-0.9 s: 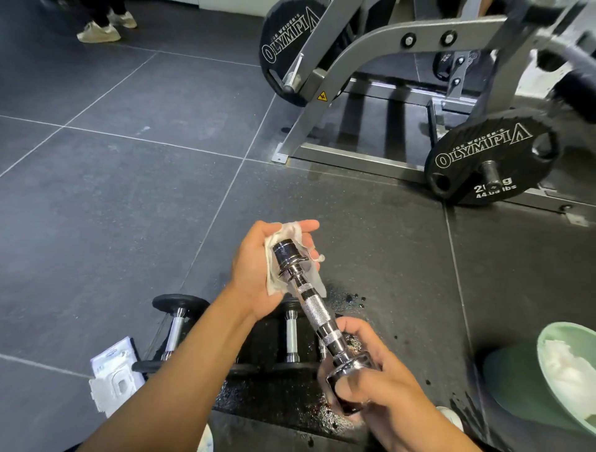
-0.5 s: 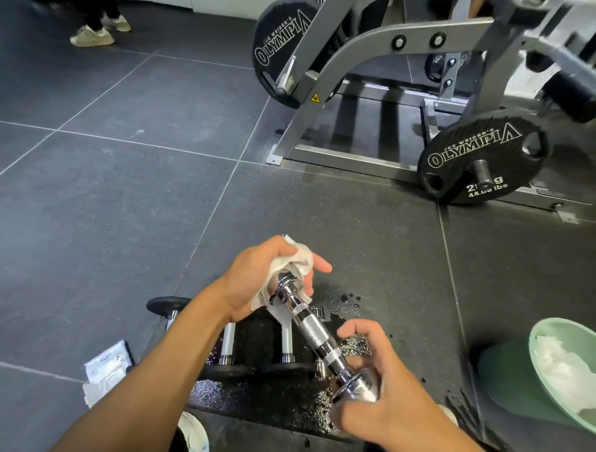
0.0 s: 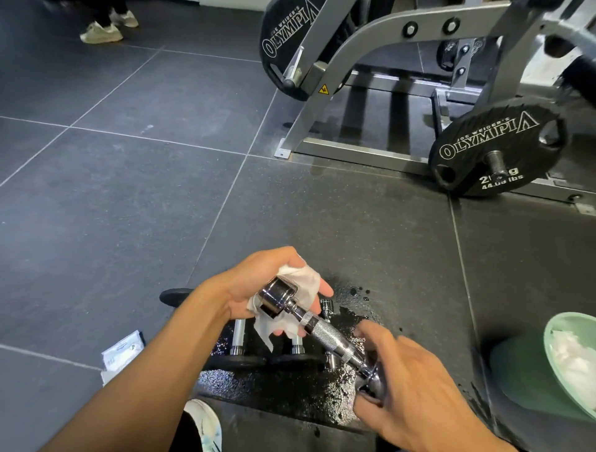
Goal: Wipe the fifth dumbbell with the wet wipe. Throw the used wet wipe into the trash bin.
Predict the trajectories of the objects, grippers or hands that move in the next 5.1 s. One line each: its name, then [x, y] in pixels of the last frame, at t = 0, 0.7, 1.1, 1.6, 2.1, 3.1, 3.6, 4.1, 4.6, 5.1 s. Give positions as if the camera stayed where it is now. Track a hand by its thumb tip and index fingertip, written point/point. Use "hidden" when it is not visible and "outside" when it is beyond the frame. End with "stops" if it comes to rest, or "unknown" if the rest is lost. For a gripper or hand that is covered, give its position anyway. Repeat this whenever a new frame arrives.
small chrome dumbbell: [326, 336] [336, 310] [343, 314] [354, 376] [358, 322] [345, 332] [351, 352] stops
white wet wipe: [293, 294] [303, 296] [327, 323] [322, 344] [297, 304] [300, 296] [312, 299] [350, 378] outside outside
left hand: [305, 269]/[328, 299] [297, 250]/[333, 246] [329, 276]/[351, 313] [326, 320]/[328, 346] [302, 266]/[321, 288] [301, 260]/[323, 281] [295, 271]/[326, 269] [322, 346]/[337, 344] [292, 435]/[317, 413] outside
right hand: [353, 415]/[346, 337] [338, 386]/[357, 323] [331, 362]/[351, 321] [347, 379]/[357, 372] [353, 336]/[365, 329] [348, 351]/[357, 343] [334, 293]/[328, 299] [382, 351]/[387, 369] [440, 451]/outside outside/[397, 438]

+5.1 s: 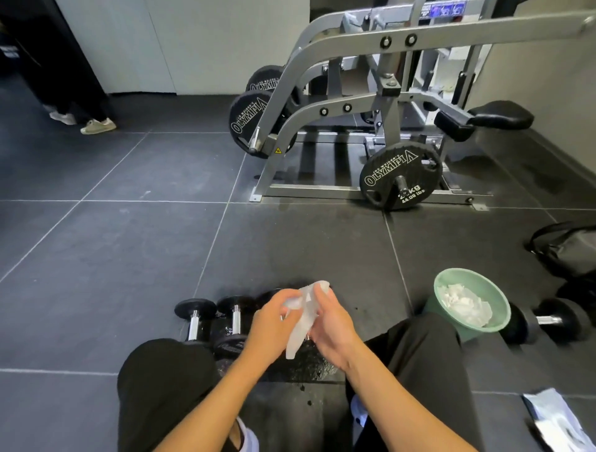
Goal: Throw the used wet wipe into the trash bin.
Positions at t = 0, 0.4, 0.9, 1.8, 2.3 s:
white wet wipe: [304, 310] [297, 309] [316, 312] [317, 259] [355, 267]
left hand: [298, 308]/[302, 297] [289, 312]/[291, 306] [304, 314]/[308, 310] [281, 259]/[289, 257] [353, 260]/[357, 256]
right hand: [317, 288]/[303, 292] [307, 309]/[303, 299] [315, 308]/[306, 307] [324, 259]/[315, 255] [352, 264]/[347, 264]

